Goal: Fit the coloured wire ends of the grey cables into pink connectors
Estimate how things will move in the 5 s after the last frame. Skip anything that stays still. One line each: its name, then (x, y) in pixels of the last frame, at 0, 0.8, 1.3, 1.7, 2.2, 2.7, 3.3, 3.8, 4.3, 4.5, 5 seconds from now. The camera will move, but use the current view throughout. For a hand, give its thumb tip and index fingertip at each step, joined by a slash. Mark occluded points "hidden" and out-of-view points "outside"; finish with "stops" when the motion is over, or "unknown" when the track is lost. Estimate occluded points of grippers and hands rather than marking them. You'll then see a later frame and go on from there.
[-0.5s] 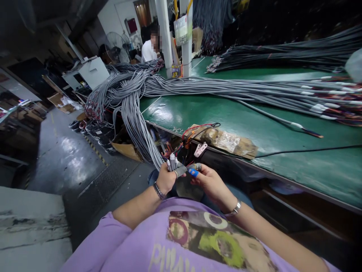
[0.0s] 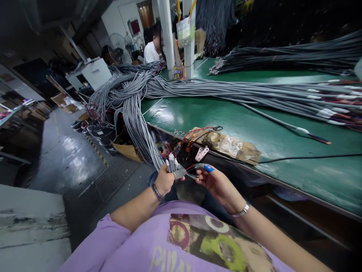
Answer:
bundle of grey cables: (172, 165) (183, 154) (181, 158) (181, 160) (184, 161) (178, 161) (181, 158) (181, 159) (176, 164) (178, 163) (182, 167)
left hand: (188, 169)/(183, 173) (196, 167)/(191, 167) (196, 172)/(190, 171) (199, 168)/(191, 169) (201, 169)/(192, 170) (195, 170)/(188, 171) (198, 167)/(190, 170) (199, 168)/(191, 170) (192, 167)/(189, 169) (194, 165)/(190, 169) (197, 175)/(191, 177)
right hand: (203, 167)/(199, 169) (207, 146)/(200, 151) (212, 147)/(200, 155) (206, 149)/(199, 154) (207, 147)/(199, 153) (205, 149)/(200, 153) (209, 148)/(199, 155) (211, 147)/(201, 152) (208, 148)/(199, 153) (210, 151)/(197, 158) (192, 170)/(193, 171)

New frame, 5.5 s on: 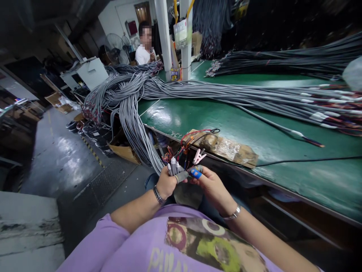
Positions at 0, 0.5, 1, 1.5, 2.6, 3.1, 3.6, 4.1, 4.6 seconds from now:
bundle of grey cables: (174, 168) (178, 164) (180, 164) (174, 167) (173, 166) (176, 163) (178, 164) (171, 167) (174, 163)
left hand: (190, 172)/(185, 176) (195, 171)/(189, 174) (198, 171)/(190, 173) (193, 172)/(187, 175) (190, 170)/(185, 173) (194, 168)/(187, 171) (196, 169)/(189, 171) (190, 170)/(185, 173) (191, 165)/(187, 170)
right hand: (192, 171)/(191, 173) (206, 155)/(199, 160) (205, 150)/(198, 154) (207, 150)/(198, 154) (205, 151)/(199, 155) (204, 154)/(200, 159) (205, 150)/(197, 153) (203, 153)/(198, 156) (204, 151)/(201, 159)

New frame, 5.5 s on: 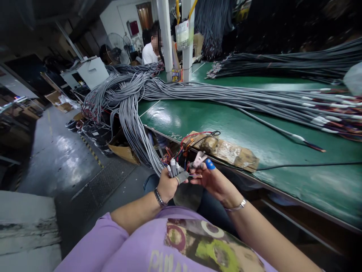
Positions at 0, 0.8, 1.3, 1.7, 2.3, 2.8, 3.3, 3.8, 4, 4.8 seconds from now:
bundle of grey cables: (173, 168) (174, 170) (179, 168) (180, 168) (181, 168) (177, 171) (176, 166) stops
left hand: (189, 172)/(185, 175) (190, 177)/(183, 180) (196, 173)/(189, 176) (197, 174)/(190, 179) (199, 175)/(191, 177) (194, 175)/(186, 179) (195, 172)/(187, 176) (196, 173)/(188, 177) (193, 174)/(186, 177) (193, 170)/(188, 176)
right hand: (207, 162)/(194, 166) (204, 168)/(200, 171) (204, 153)/(197, 160) (207, 156)/(199, 165) (204, 151)/(197, 156) (205, 154)/(198, 158) (204, 154)/(196, 158) (204, 153)/(196, 157) (210, 154)/(196, 159) (205, 155)/(199, 157)

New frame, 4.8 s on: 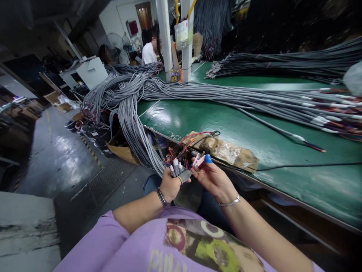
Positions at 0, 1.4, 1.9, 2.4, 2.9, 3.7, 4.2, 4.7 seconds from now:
bundle of grey cables: (176, 168) (179, 177) (175, 173) (168, 170) (171, 171) (177, 165) (180, 167) (176, 169)
left hand: (192, 171)/(187, 176) (197, 187)/(191, 184) (191, 180)/(185, 181) (185, 174)/(182, 180) (187, 175)/(184, 179) (194, 170)/(190, 173) (197, 173)/(191, 174) (194, 175)/(187, 178)
right hand: (205, 155)/(199, 157) (191, 177)/(189, 178) (189, 179)/(190, 181) (187, 176)/(187, 178) (186, 173)/(187, 175) (206, 152)/(199, 159) stops

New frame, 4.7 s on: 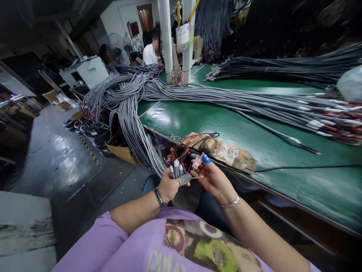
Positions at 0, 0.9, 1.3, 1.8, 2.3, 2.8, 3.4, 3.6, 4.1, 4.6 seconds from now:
bundle of grey cables: (176, 169) (178, 164) (176, 166) (173, 167) (175, 165) (171, 169) (174, 164) (176, 164) (172, 169) (179, 176)
left hand: (193, 175)/(186, 178) (195, 172)/(187, 174) (194, 174)/(186, 177) (190, 171)/(185, 175) (192, 169)/(186, 173) (188, 173)/(183, 177) (191, 169)/(185, 172) (192, 169)/(185, 172) (189, 174)/(183, 177) (195, 188)/(190, 185)
right hand: (204, 155)/(198, 158) (203, 153)/(196, 157) (208, 153)/(197, 159) (206, 156)/(200, 161) (204, 155)/(197, 158) (210, 157)/(199, 164) (205, 154)/(197, 158) (203, 153)/(198, 157) (199, 166)/(193, 173) (190, 175)/(189, 179)

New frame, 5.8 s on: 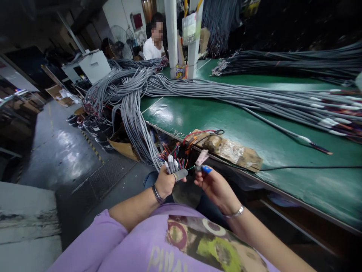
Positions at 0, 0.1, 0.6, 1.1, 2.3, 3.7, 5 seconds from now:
bundle of grey cables: (171, 165) (173, 163) (178, 163) (179, 165) (182, 161) (174, 173) (172, 174)
left hand: (188, 169)/(184, 176) (190, 169)/(185, 175) (194, 166)/(191, 174) (195, 168)/(190, 173) (199, 170)/(192, 174) (188, 187)/(185, 176) (187, 187)/(183, 180)
right hand: (203, 166)/(200, 170) (209, 159)/(201, 165) (210, 156)/(200, 160) (209, 151)/(202, 154) (211, 152)/(197, 156) (183, 181)/(181, 173) (187, 181)/(183, 179)

